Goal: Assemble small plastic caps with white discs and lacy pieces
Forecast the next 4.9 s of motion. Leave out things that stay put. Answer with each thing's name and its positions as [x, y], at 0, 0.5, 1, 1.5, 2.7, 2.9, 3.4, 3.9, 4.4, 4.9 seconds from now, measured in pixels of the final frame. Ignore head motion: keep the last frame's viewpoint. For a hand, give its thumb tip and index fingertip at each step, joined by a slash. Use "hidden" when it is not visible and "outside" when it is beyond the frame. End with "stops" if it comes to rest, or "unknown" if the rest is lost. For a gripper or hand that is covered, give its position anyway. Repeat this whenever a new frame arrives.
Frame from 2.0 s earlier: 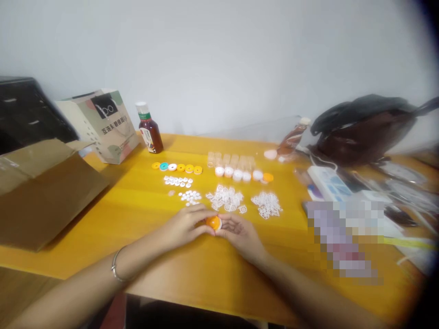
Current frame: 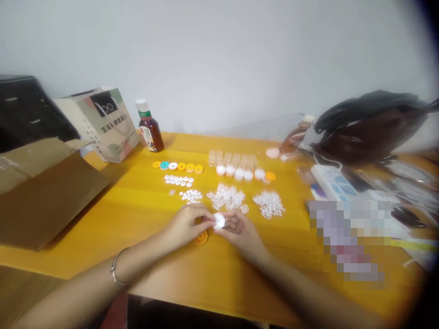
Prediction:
orange plastic cap: [202, 237] [200, 235] [208, 213] [214, 221] [213, 230] [213, 226] [213, 225] [214, 229] stops
white round base with disc: [219, 221] [222, 214] [222, 217] [220, 223] [218, 233] [219, 228] [219, 227] [220, 230] stops
left hand: [215, 223]/[216, 223] [202, 242]/[211, 235] [206, 220]/[213, 205] [211, 226]/[224, 215] [208, 234]/[222, 222] [209, 231]/[220, 219] [214, 236]/[217, 220] [211, 233]/[222, 224] [210, 231]/[223, 221] [211, 236]/[222, 223]
right hand: [216, 231]/[222, 218] [222, 220]/[226, 210] [221, 226]/[224, 212] [218, 231]/[219, 217] [217, 236]/[213, 224] [217, 235]/[210, 221] [216, 235]/[214, 220] [214, 237]/[216, 223] [216, 236]/[214, 222] [214, 239]/[212, 225]

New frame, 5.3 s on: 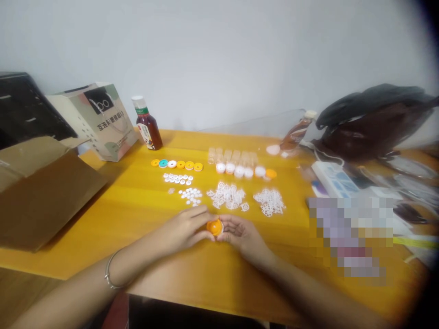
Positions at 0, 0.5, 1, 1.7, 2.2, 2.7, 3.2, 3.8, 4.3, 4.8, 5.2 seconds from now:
orange plastic cap: [215, 228] [214, 221] [199, 232] [201, 230] [203, 229] hidden hidden hidden hidden [201, 230] [210, 213]
white round base with disc: [220, 229] [220, 225] [220, 220] [222, 221] [221, 222] [222, 221] [223, 219] [225, 220] [225, 215] [226, 213] [222, 219]
left hand: [213, 236]/[220, 222] [214, 231]/[220, 216] [203, 242]/[210, 226] [217, 225]/[222, 223] [217, 226]/[221, 223] [217, 232]/[222, 227] [215, 229]/[225, 222] [210, 233]/[226, 226] [210, 229]/[224, 221] [201, 235]/[209, 229] [206, 218]/[213, 206]
right hand: [216, 237]/[214, 223] [218, 234]/[214, 219] [218, 231]/[224, 216] [222, 218]/[228, 220] [222, 218]/[228, 220] [225, 218]/[230, 219] [227, 217]/[232, 218] [229, 219]/[232, 218] [226, 227]/[230, 212] [225, 221]/[230, 208] [222, 231]/[223, 214]

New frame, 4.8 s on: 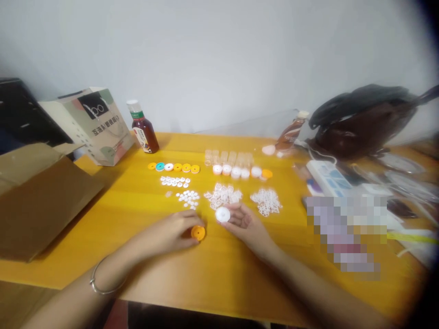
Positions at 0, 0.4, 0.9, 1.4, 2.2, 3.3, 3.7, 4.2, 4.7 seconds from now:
orange plastic cap: [198, 233] [206, 215] [212, 222] [214, 227] [214, 228] [210, 231] stops
white round base with disc: [223, 215] [219, 221] [219, 224] [219, 228] [219, 230] hidden hidden hidden hidden
white lacy plastic piece: hidden hidden hidden hidden hidden hidden [254, 197] [252, 190] [225, 200]
left hand: [198, 238]/[207, 231] [203, 221]/[210, 208] [206, 229]/[218, 216] [207, 231]/[223, 221] [208, 232]/[219, 220] [208, 239]/[217, 227] [212, 244]/[217, 231] [212, 243]/[219, 228] [216, 239]/[218, 221]
right hand: [222, 223]/[226, 210] [219, 233]/[220, 215] [217, 234]/[216, 218] [216, 236]/[213, 220] [216, 236]/[213, 222] [249, 194]/[252, 198] [253, 201]/[256, 199] [254, 192]/[259, 198] [230, 198]/[231, 199]

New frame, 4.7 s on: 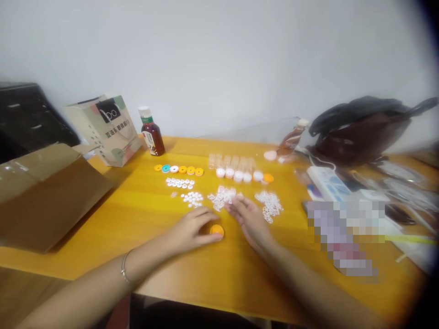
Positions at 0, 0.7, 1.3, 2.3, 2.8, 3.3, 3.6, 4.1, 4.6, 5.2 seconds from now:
white lacy plastic piece: [229, 201] [228, 207] [227, 210] [228, 212] [227, 212] [225, 212] [227, 210] [227, 210] [227, 210] [230, 205]
white lacy plastic piece: hidden [219, 204] [215, 202] [226, 207] [225, 207] [224, 206] [226, 206] [226, 206] [225, 205] [214, 196]
left hand: [220, 238]/[222, 221] [216, 211]/[219, 212] [213, 200]/[214, 199] [222, 205]/[233, 207] [221, 205]/[234, 204] [223, 205]/[234, 207] [224, 205]/[230, 203] [226, 206]/[225, 207] [224, 204]/[226, 206] [211, 196]/[219, 193]
right hand: [234, 199]/[234, 201] [230, 206]/[233, 209] [228, 210]/[228, 214] [230, 210]/[225, 213] [228, 210]/[224, 214] [227, 211]/[223, 214] [228, 210]/[223, 212] [228, 209]/[223, 215] [231, 207]/[225, 215] [233, 206]/[234, 210]

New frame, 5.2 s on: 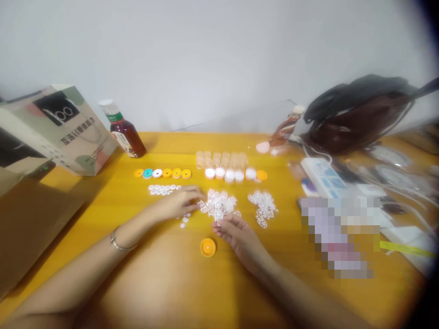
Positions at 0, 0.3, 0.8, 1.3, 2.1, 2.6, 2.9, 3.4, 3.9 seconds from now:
white lacy plastic piece: hidden hidden [200, 195] [210, 206] [215, 211] stops
left hand: [198, 206]/[208, 201] [197, 206]/[205, 204] [200, 199]/[205, 196] [208, 206]/[215, 203] [213, 211]/[216, 207] [214, 212]/[216, 208] [212, 213]/[223, 207] [213, 213]/[219, 207] [215, 216]/[220, 210]
right hand: [222, 221]/[224, 222] [221, 221]/[223, 223] [220, 220]/[220, 221] stops

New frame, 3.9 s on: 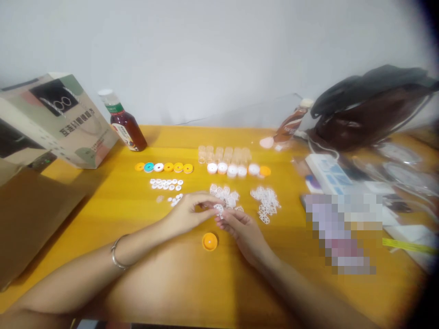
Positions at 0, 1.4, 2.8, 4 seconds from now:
orange plastic cap: [210, 241] [210, 237] [217, 228] [217, 219]
white lacy plastic piece: [219, 211] [209, 231] [213, 223] [215, 212]
white lacy plastic piece: [218, 207] [208, 229] [212, 222] [214, 211]
left hand: [218, 211]/[223, 205] [208, 234]/[214, 233] [213, 228]/[212, 226] [204, 160]/[203, 154]
right hand: [224, 214]/[221, 214] [210, 244]/[213, 236] [212, 237]/[212, 226] [216, 228]/[215, 213]

